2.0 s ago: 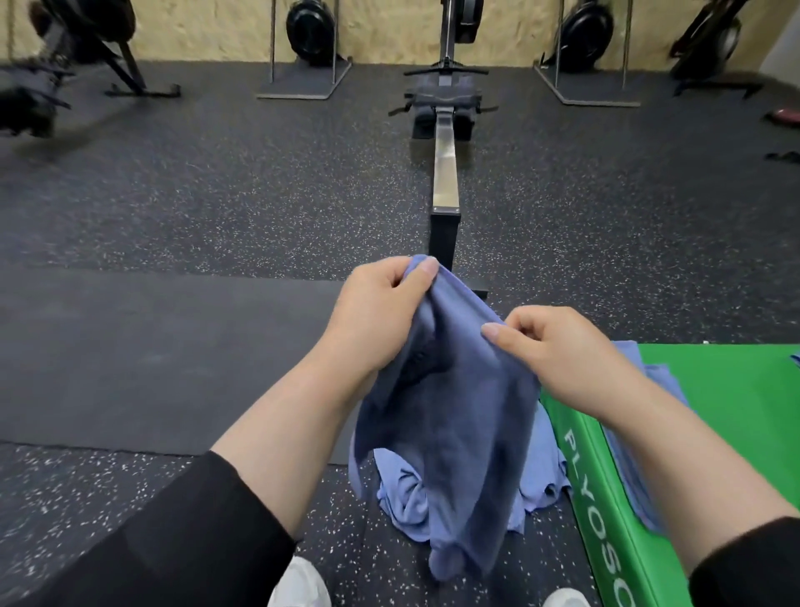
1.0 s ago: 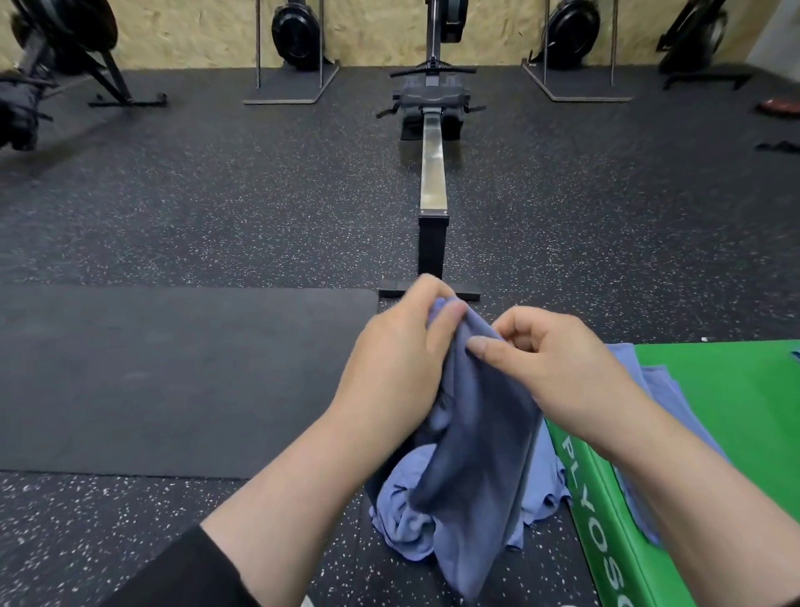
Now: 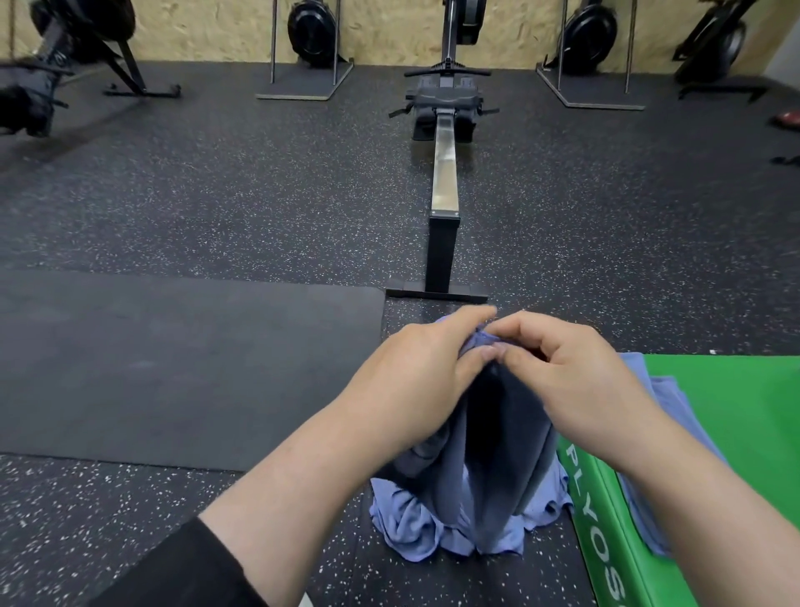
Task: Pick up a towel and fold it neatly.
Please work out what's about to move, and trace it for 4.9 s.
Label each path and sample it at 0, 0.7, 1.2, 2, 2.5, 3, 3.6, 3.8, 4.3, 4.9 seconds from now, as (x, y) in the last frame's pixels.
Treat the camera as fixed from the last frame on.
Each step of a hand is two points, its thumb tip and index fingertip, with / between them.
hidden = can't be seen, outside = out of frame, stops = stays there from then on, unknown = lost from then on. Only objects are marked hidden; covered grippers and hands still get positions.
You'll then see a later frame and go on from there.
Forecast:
blue towel: (490, 438) (498, 413) (484, 431) (495, 453) (462, 365) (472, 437) (501, 353) (495, 404) (479, 459) (498, 401)
left hand: (497, 347)/(499, 315) (463, 329)/(465, 278) (460, 322)/(446, 343) (471, 339)/(464, 352) (422, 300)/(417, 305) (423, 295)/(421, 325) (515, 359)/(525, 367) (488, 345)/(486, 371) (481, 401)/(456, 396) (371, 423)/(349, 433)
right hand: (491, 350)/(474, 347) (494, 334)/(492, 356) (483, 351)/(491, 358) (487, 349)/(488, 354) (497, 335)/(543, 375) (498, 357)/(480, 364) (514, 318)/(493, 337) (503, 348)/(485, 358) (527, 362)/(493, 370) (575, 332)/(539, 333)

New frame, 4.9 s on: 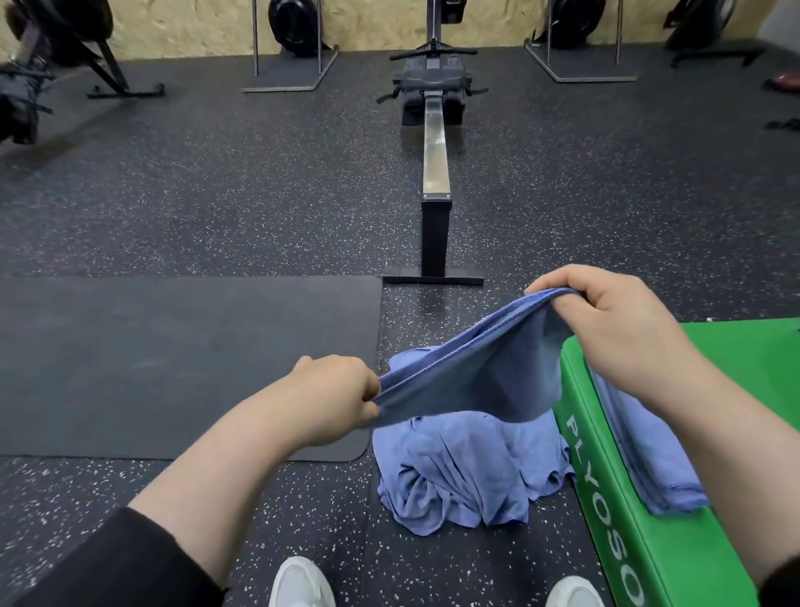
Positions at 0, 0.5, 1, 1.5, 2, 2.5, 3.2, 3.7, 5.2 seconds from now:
blue towel: (490, 369) (441, 387) (441, 365) (439, 361) (413, 400) (484, 411) (441, 360) (436, 350) (459, 376)
left hand: (370, 399)/(348, 409) (325, 323)/(313, 343) (304, 298)/(311, 301) (314, 267)/(328, 279) (461, 311)/(459, 318) (463, 341)/(445, 354) (318, 317)/(315, 334) (302, 288)/(306, 305) (460, 309)/(462, 315)
right hand: (562, 298)/(527, 301) (566, 317)/(544, 321) (582, 299)/(562, 296) (583, 305)/(564, 311) (446, 349)/(441, 315) (460, 317)/(464, 330) (558, 294)/(553, 313) (576, 286)/(564, 304) (474, 310)/(448, 331)

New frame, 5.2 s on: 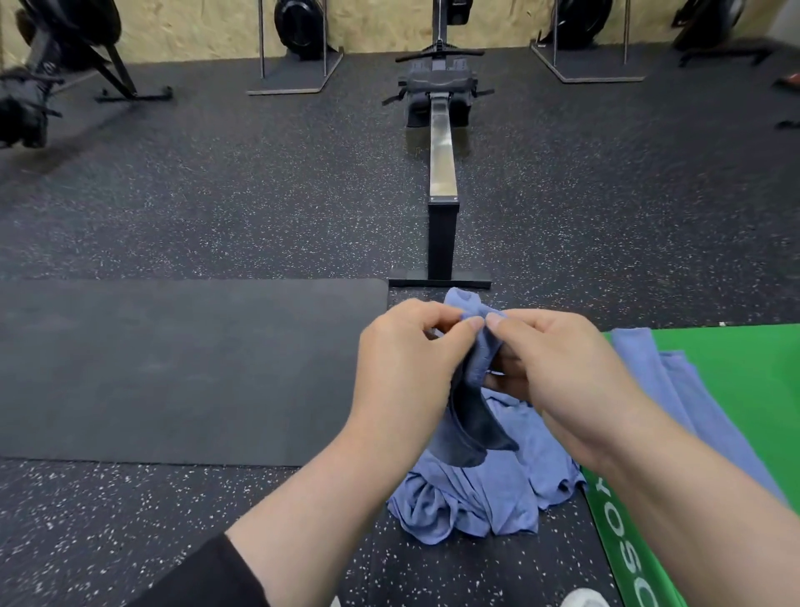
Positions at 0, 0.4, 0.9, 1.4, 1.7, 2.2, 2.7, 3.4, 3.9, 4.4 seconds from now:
blue towel: (472, 388) (484, 340) (485, 395) (478, 388) (470, 370) (460, 375) (483, 387) (435, 380) (456, 378) (427, 362)
left hand: (474, 319)/(476, 325) (489, 348)/(520, 352) (446, 359)/(456, 353) (421, 350)/(407, 367) (418, 332)/(402, 339) (406, 310)/(407, 324) (450, 341)/(423, 367) (410, 324)/(426, 292) (445, 306)/(456, 300) (385, 249)/(398, 236)
right hand: (488, 320)/(462, 342) (495, 312)/(476, 338) (516, 330)/(484, 336) (538, 325)/(509, 331) (549, 313)/(516, 316) (525, 312)/(512, 316) (487, 323)/(481, 314) (438, 366)/(421, 321) (462, 346)/(456, 324) (431, 394)/(436, 389)

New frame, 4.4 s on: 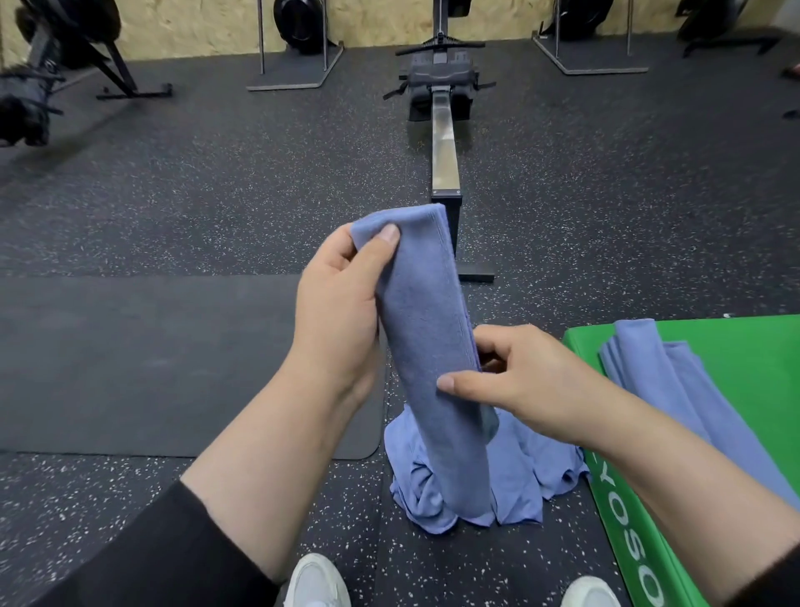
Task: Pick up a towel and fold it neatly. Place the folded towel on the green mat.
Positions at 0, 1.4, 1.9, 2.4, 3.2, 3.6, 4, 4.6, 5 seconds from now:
blue towel: (434, 350) (384, 323) (373, 313) (360, 309) (430, 316) (639, 336) (742, 408) (687, 413) (679, 401)
left hand: (392, 238)/(404, 226) (316, 229)/(320, 225) (297, 215)/(303, 217) (293, 209)/(298, 210) (344, 234)/(345, 242) (539, 236)/(539, 240) (664, 311)/(667, 301) (664, 353)/(654, 331) (678, 415)/(666, 383)
right hand: (438, 382)/(443, 377) (446, 377)/(462, 385) (454, 389)/(459, 374) (428, 405)/(450, 406) (527, 366)/(518, 325) (753, 416)/(741, 357) outside (712, 490)/(730, 443) (701, 457)/(690, 446)

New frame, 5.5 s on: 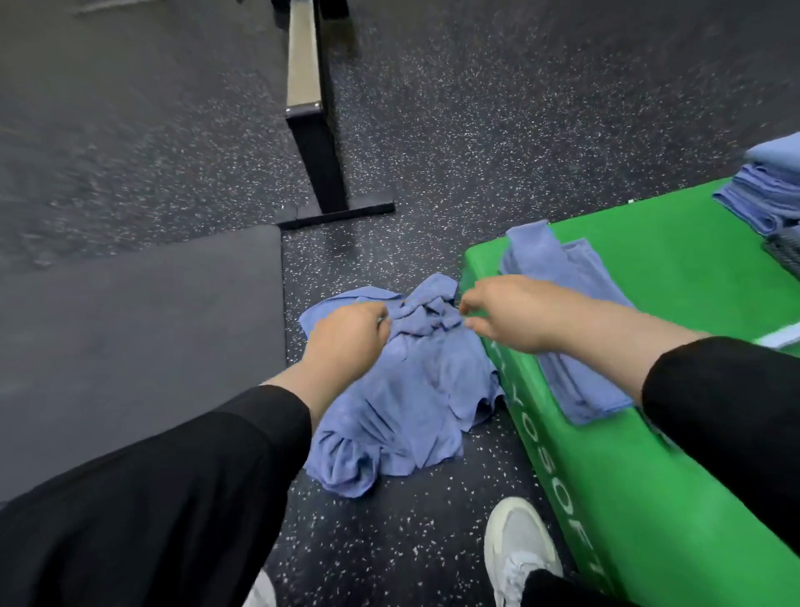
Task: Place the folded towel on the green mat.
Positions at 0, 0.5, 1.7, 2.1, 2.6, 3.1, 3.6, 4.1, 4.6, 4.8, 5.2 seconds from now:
blue towel: hidden (379, 390) (371, 366) (213, 382) (246, 383) (208, 394) (248, 364) (265, 350) (271, 356) (285, 333) (230, 369)
left hand: (382, 317)/(377, 325) (337, 378)/(335, 380) (320, 311)/(326, 311) (171, 254)/(156, 154) (237, 265)/(245, 286) (172, 221)/(150, 283) (221, 264)/(225, 302) (196, 232)/(214, 282) (224, 268)/(187, 326) (210, 276)/(163, 332) (184, 229)/(158, 317)
right hand: (464, 318)/(462, 313) (405, 402)/(410, 389) (374, 266)/(384, 290) (233, 129)/(225, 168) (255, 165)/(245, 165) (222, 295)/(191, 192) (273, 196)/(235, 207) (227, 199)/(281, 246) (276, 173)/(305, 206) (328, 154)/(343, 189) (204, 285)/(192, 229)

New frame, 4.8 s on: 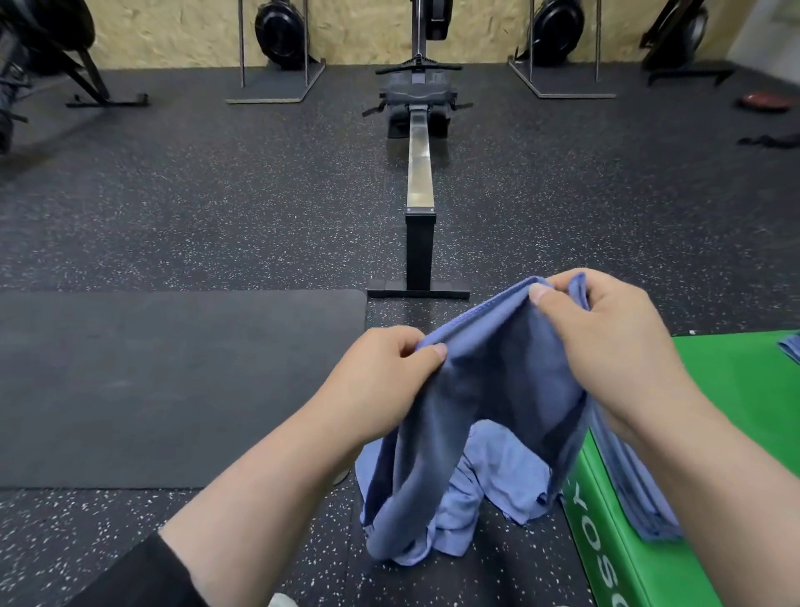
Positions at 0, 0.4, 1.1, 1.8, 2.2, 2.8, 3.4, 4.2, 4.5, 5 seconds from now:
blue towel: (481, 394) (454, 411) (471, 380) (467, 425) (487, 380) (471, 431) (480, 419) (472, 379) (461, 416) (472, 398)
left hand: (442, 346)/(410, 377) (462, 321)/(433, 369) (429, 331)/(419, 362) (464, 342)/(440, 363) (441, 318)/(421, 344) (471, 342)/(455, 349) (460, 340)/(455, 353) (429, 305)/(389, 340) (417, 307)/(415, 339) (416, 306)/(430, 332)
right hand: (536, 288)/(539, 309) (453, 354)/(446, 317) (518, 308)/(526, 327) (465, 342)/(469, 353) (517, 308)/(520, 326) (474, 345)/(475, 361) (465, 368)/(459, 332) (499, 322)/(497, 332) (507, 308)/(495, 324) (495, 303)/(504, 350)

